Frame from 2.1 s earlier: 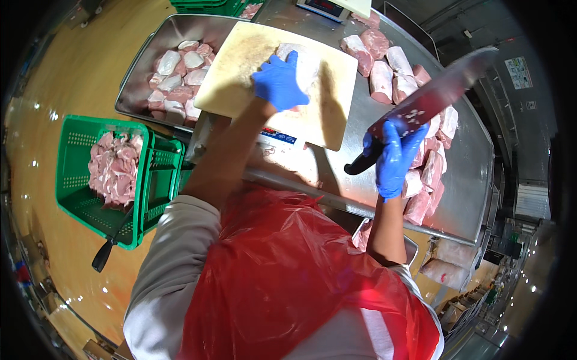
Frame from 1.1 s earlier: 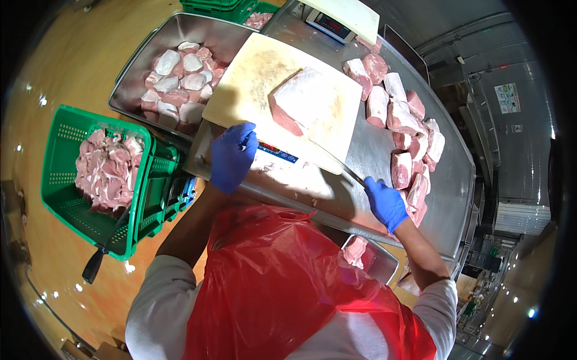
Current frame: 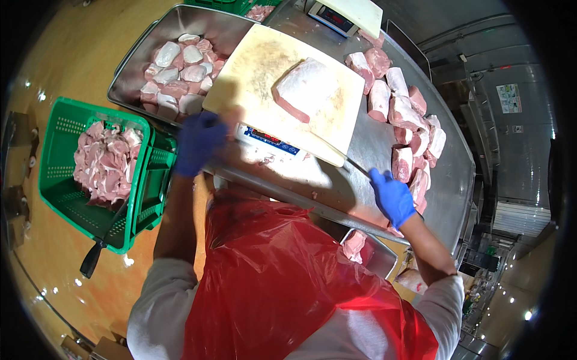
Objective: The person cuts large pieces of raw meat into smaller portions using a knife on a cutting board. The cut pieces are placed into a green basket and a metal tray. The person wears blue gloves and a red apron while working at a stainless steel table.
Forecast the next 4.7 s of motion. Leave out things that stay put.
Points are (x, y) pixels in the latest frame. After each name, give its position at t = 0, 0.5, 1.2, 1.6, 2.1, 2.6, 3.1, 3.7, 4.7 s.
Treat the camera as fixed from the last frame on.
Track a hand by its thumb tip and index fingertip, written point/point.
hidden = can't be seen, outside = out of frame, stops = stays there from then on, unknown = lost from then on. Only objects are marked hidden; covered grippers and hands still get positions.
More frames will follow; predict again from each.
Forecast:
large knife with black handle: (352, 162) (369, 138) (342, 164) (281, 109) (388, 149) (361, 109) (310, 99) (344, 129) (365, 123)
pork chunk with white fat cap: (306, 89) (306, 89) (306, 89) (306, 89) (306, 89) (311, 88) (295, 83) stops
left hand: (217, 126)/(216, 126) (279, 91)/(280, 59) (284, 129)/(285, 119) (286, 137)/(285, 130) (122, 146)/(116, 141) (300, 112)/(316, 88) (282, 129)/(285, 120) (262, 141)/(263, 130) (135, 139)/(132, 138)
right hand: (375, 183)/(372, 173) (357, 160)/(365, 153) (340, 186)/(345, 181) (307, 141)/(308, 127) (385, 166)/(387, 158) (359, 109)/(355, 103) (325, 127)/(329, 122) (365, 140)/(365, 132) (374, 142)/(373, 133)

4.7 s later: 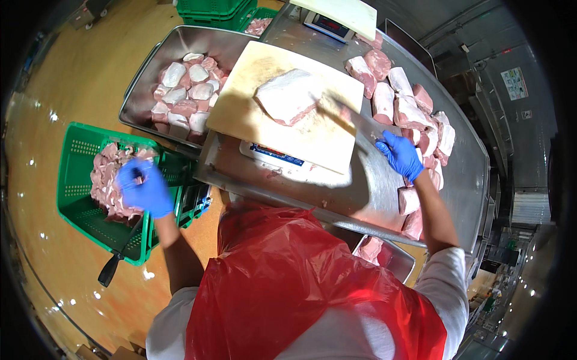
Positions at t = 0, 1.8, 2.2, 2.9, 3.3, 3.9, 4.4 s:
large knife with black handle: (365, 126) (383, 282) (407, 238) (406, 201) (349, 105) (267, 91) (314, 163)
pink pork chunk with fat streak: hidden (398, 172) (366, 190) (365, 190) (291, 98) (286, 99) (286, 99)
small pork trimming: hidden hidden hidden hidden hidden (263, 112) (246, 119)
left hand: (145, 161)/(143, 161) (382, 173)/(397, 158) (365, 191)/(353, 179) (362, 194)/(352, 184) (279, 94)/(271, 91) (259, 121)/(257, 112) (232, 120)/(228, 115)
right hand: (377, 144)/(374, 136) (375, 284)/(371, 282) (400, 242)/(395, 241) (403, 201)/(397, 200) (351, 106)/(340, 102) (273, 120)/(282, 113) (343, 192)/(342, 179)

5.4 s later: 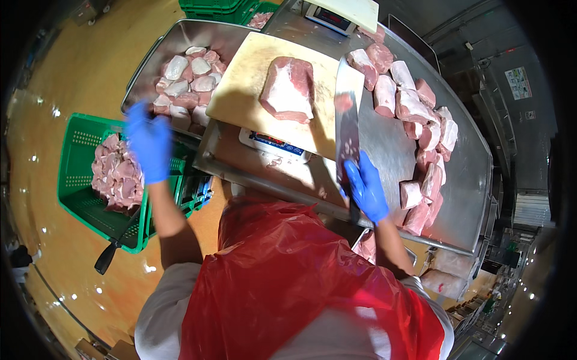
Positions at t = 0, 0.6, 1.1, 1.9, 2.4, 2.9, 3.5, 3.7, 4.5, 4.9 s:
large knife with black handle: (348, 139) (321, 125) (236, 120) (340, 135) (267, 87) (346, 131) (268, 91) (316, 143) (298, 127) (364, 152)
small pork trimming: hidden hidden hidden hidden (266, 110) (201, 127) hidden hidden hidden hidden
left hand: (161, 120)/(143, 105) (271, 85)/(265, 66) (100, 121)/(100, 119) (213, 112)/(210, 108) (273, 114)/(260, 112) (192, 133)/(183, 133) (181, 120)/(179, 113) (206, 115)/(202, 108) (217, 108)/(214, 110) (178, 107)/(164, 95)
right hand: (347, 163)/(349, 161) (324, 143)/(325, 142) (267, 146)/(270, 134) (363, 148)/(364, 142) (286, 110)/(293, 106) (373, 148)/(372, 139) (283, 116)/(290, 110) (338, 163)/(340, 156) (321, 152)/(320, 141) (362, 177)/(366, 176)

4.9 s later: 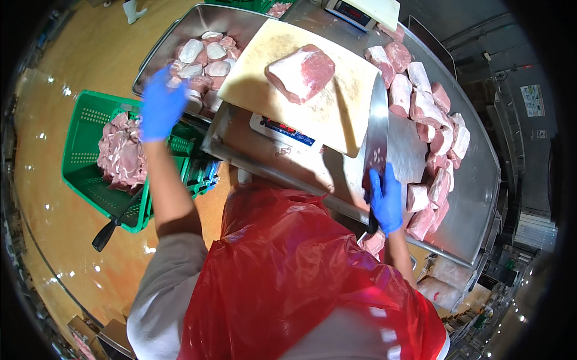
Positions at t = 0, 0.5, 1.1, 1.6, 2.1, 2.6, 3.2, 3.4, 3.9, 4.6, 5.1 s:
large knife with black handle: (376, 148) (376, 146) (319, 87) (312, 113) (330, 96) (352, 138) (388, 113) (389, 106) (301, 76) (382, 117) (286, 79)
pink pork chunk with fat streak: (300, 74) (321, 85) (318, 87) (318, 87) (318, 87) (318, 87) (318, 87) (327, 81) (320, 80) stops
thin pink pork slice: hidden hidden hidden (292, 101) (304, 103) (293, 122) hidden hidden hidden hidden hidden
left hand: (193, 86)/(180, 73) (301, 80)/(328, 80) (285, 84)/(287, 74) (244, 94)/(245, 87) (313, 126)/(309, 113) (274, 129)/(271, 123) (308, 104)/(310, 78) (325, 106)/(340, 81) (280, 136)/(285, 128) (322, 123)/(327, 110) (306, 128)/(306, 119)
right hand: (372, 174)/(376, 173) (370, 170)/(372, 170) (324, 114)/(331, 108) (326, 143)/(331, 136) (345, 131)/(350, 128) (378, 157)/(373, 147) (379, 137)/(376, 137) (380, 132)/(382, 134) (317, 102)/(325, 100) (389, 142)/(393, 139) (315, 109)/(319, 101)

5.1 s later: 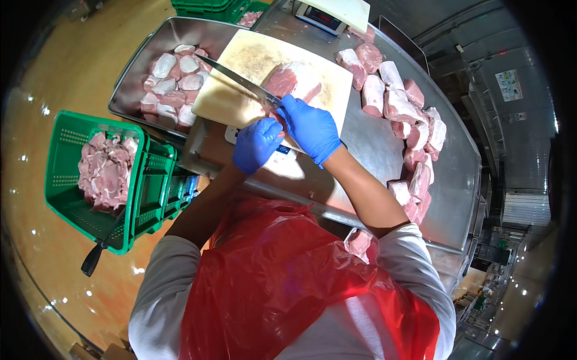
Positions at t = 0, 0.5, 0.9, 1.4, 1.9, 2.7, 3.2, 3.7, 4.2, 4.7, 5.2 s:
large knife with black handle: (257, 90) (389, 144) (268, 101) (325, 146) (245, 129) (359, 91) (369, 124) (311, 127) (291, 137) (257, 104) (342, 153)
pink pork chunk with fat streak: (292, 86) (292, 86) (292, 86) (292, 86) (292, 86) (292, 86) (294, 93) (270, 92) stops
long pink pork strip: (273, 117) (237, 122) (252, 121) (225, 117) hidden hidden hidden hidden hidden hidden hidden
left hand: (280, 137)/(279, 128) (164, 145)/(159, 138) (250, 126)/(247, 111) (212, 121)/(208, 113) (179, 121)/(163, 100) (156, 118)/(146, 107) (287, 108)/(312, 87) (267, 123)/(267, 113) (257, 128)/(253, 125) (222, 132)/(218, 126) (86, 170)/(77, 166)
right hand: (287, 118)/(291, 110) (392, 165)/(395, 161) (294, 132)/(294, 119) (352, 167)/(352, 160) (269, 160)/(275, 151) (353, 107)/(352, 101) (361, 141)/(360, 140) (319, 151)/(323, 150) (311, 150)/(313, 141) (287, 128)/(289, 121) (360, 169)/(362, 163)

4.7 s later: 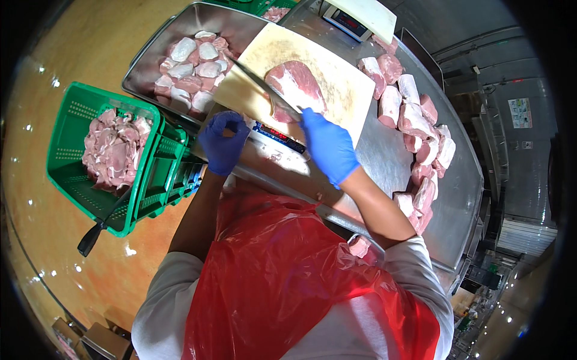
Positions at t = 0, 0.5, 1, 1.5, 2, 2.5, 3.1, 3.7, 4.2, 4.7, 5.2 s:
large knife with black handle: (281, 101) (357, 160) (233, 166) (330, 114) (411, 139) (358, 294) (387, 251) (398, 168) (375, 128) (294, 82) (368, 155)
large pork loin chunk: (424, 195) (424, 195) (424, 195) (424, 195) (424, 195) (419, 191) (393, 175) (289, 92) (314, 92) stops
left hand: (242, 124)/(238, 118) (94, 146)/(84, 142) (123, 117)/(105, 79) (101, 163)/(96, 158) (322, 90)/(327, 80) (424, 198)/(415, 176) (395, 169)/(395, 166) (241, 62)/(244, 42) (298, 91)/(312, 66) (297, 118)/(293, 113) (283, 107)/(281, 95)
right hand: (309, 129)/(311, 122) (372, 177)/(375, 172) (278, 181)/(279, 167) (334, 110)/(325, 108) (399, 150)/(396, 137) (349, 293)/(347, 292) (382, 254)/(382, 250) (391, 179)/(386, 176) (367, 148)/(366, 149) (310, 112)/(317, 109) (384, 181)/(387, 176)

